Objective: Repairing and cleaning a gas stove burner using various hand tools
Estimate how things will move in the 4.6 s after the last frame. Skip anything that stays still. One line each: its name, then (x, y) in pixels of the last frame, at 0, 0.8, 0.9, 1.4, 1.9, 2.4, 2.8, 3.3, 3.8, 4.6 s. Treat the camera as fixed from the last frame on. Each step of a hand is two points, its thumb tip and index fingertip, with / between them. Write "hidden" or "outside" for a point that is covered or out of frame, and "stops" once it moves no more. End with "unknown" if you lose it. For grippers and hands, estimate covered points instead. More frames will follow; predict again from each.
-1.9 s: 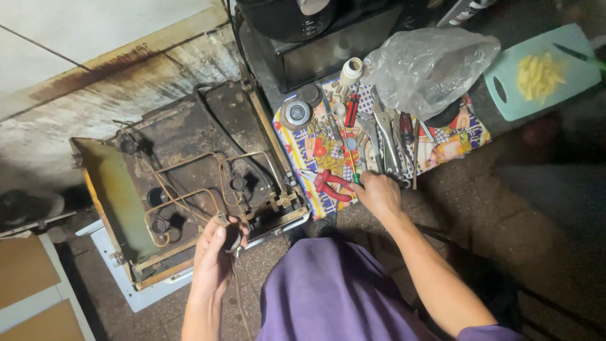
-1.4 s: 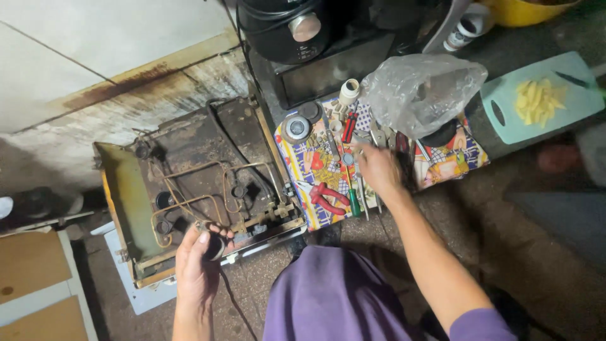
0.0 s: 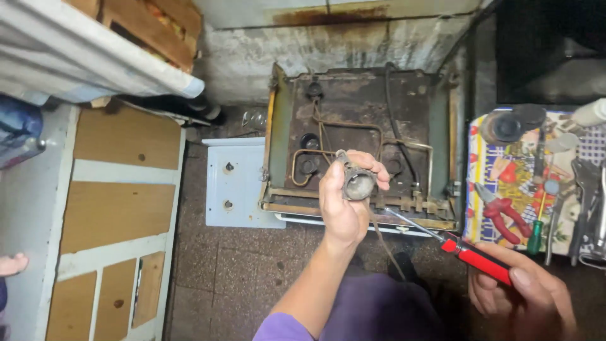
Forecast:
metal burner cup with copper tube: (358, 184) (314, 180) (316, 178) (330, 215) (344, 254) (355, 269) (354, 288) (363, 275) (415, 314) (454, 315)
red and black screwdriver: (459, 249) (363, 205) (360, 203) (371, 231) (377, 270) (379, 296) (371, 301) (396, 291) (430, 333) (481, 326)
left hand: (338, 164)/(371, 168) (293, 165)/(323, 163) (281, 165)/(326, 163) (324, 195)/(351, 212) (344, 232)/(358, 254) (359, 246)/(367, 267) (354, 260)/(365, 292) (355, 251)/(384, 258) (418, 302)/(417, 314) (453, 289)/(459, 310)
right hand: (516, 277)/(484, 243) (398, 227)/(385, 204) (386, 232)/(376, 201) (364, 245)/(378, 221) (368, 280)/(376, 267) (362, 314)/(367, 292) (369, 304)/(370, 306) (386, 301)/(392, 280) (416, 313)/(412, 339) (464, 331)/(472, 320)

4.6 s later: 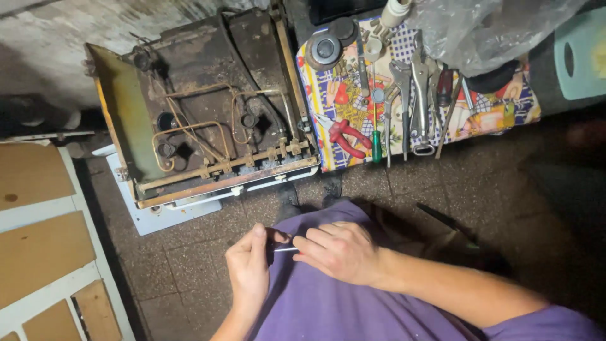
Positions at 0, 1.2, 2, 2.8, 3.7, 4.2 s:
metal burner cup with copper tube: (271, 248) (271, 235) (265, 236) (167, 225) hidden hidden
red and black screwdriver: (296, 248) (288, 230) (304, 242) (331, 207) (313, 207) (336, 188)
left hand: (260, 227)/(283, 240) (264, 198)/(285, 222) (270, 214)/(278, 227) (137, 184)/(179, 205) (106, 175)/(127, 193) (151, 166)/(152, 175)
right hand: (292, 256)/(297, 244) (284, 234)/(301, 222) (291, 228)/(300, 256) (328, 203)/(324, 218) (315, 210)/(312, 220) (340, 210)/(336, 215)

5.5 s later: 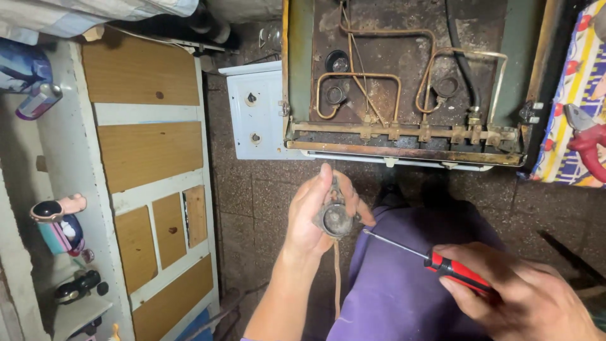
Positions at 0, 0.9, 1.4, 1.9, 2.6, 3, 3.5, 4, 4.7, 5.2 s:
metal burner cup with copper tube: (336, 219) (334, 245) (346, 247) (361, 234) (356, 243) (355, 244) (364, 242) (408, 230) (405, 249) (416, 240)
red and black screwdriver: (438, 262) (419, 284) (425, 281) (412, 260) (413, 259) (410, 272) (410, 267) (429, 235) (426, 249) (425, 252)
left hand: (326, 168)/(351, 200) (327, 196)/(356, 228) (338, 209)/(370, 236) (358, 187)/(385, 212) (358, 196)/(381, 228) (357, 199)/(382, 225) (369, 199)/(390, 222) (410, 203)/(422, 224) (398, 223)/(410, 238) (413, 222)/(416, 240)
right hand: (450, 286)/(446, 249) (433, 297)/(422, 265) (442, 294)/(431, 263) (454, 291)/(423, 265) (428, 280)/(417, 250) (423, 295)/(413, 264) (425, 289)/(412, 265) (449, 248)/(435, 236) (421, 245)/(426, 246) (446, 252)/(432, 243)

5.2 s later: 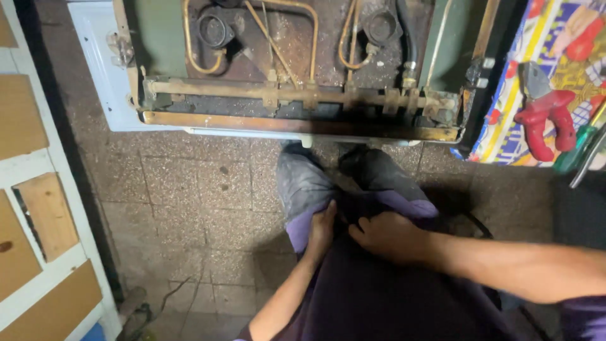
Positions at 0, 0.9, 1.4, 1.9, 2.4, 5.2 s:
metal burner cup with copper tube: (338, 224) (328, 236) (326, 233) (327, 239) (331, 223) outside
left hand: (334, 203)/(338, 223) (326, 212)/(331, 233) (325, 208)/(336, 230) (327, 212)/(336, 233) (329, 204)/(327, 224) outside
right hand: (370, 237)/(355, 227) (345, 248)/(353, 244) (353, 254)/(354, 242) (341, 236)/(346, 254) (345, 236)/(355, 237) (531, 70)/(527, 151)

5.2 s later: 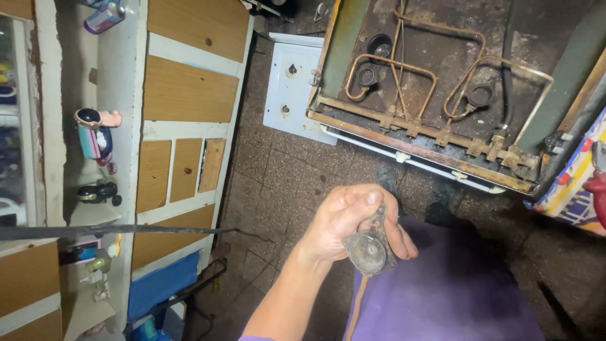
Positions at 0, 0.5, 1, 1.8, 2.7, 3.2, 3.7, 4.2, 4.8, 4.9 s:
metal burner cup with copper tube: (368, 252) (371, 264) (375, 274) (368, 216) (402, 181) (384, 181) (381, 179) (379, 179) (371, 183) (372, 182)
left hand: (381, 194)/(398, 224) (390, 220)/(400, 243) (402, 251)/(414, 268) (372, 165)/(387, 184) (390, 184)/(401, 166) (376, 185)/(378, 167) (374, 184)/(375, 167) (372, 183)/(372, 167) (362, 187)/(364, 172) (363, 187)/(365, 171)
right hand: (585, 149)/(578, 213) (591, 195)/(547, 225) unknown

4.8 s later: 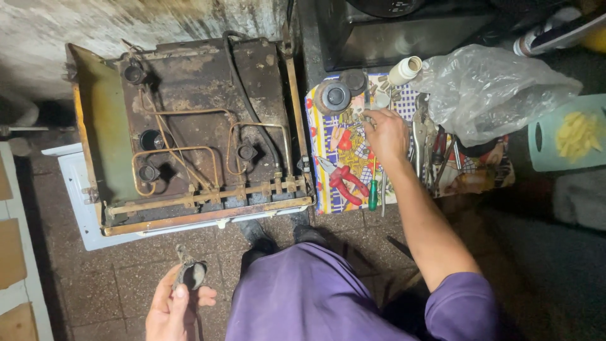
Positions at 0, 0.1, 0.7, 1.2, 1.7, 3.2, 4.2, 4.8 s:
metal burner cup with copper tube: (193, 275) (194, 273) (195, 274) (203, 269) (231, 246) (243, 256) (255, 250) (256, 250)
small thin cleaning needle: hidden hidden (364, 113) (373, 137) (274, 233) hidden hidden hidden
left hand: (183, 286)/(183, 266) (184, 286)/(184, 266) (184, 286)/(184, 265) (195, 280)/(194, 259) (203, 257)/(229, 228) (227, 264)/(247, 242) (251, 261)/(250, 238) (250, 261)/(250, 241)
right hand: (364, 122)/(364, 111) (364, 120)/(363, 111) (367, 120)/(366, 113) (377, 144)/(374, 135) (291, 233)/(289, 230) (243, 262)/(246, 257) (259, 249)/(273, 261) (262, 254)/(274, 262)

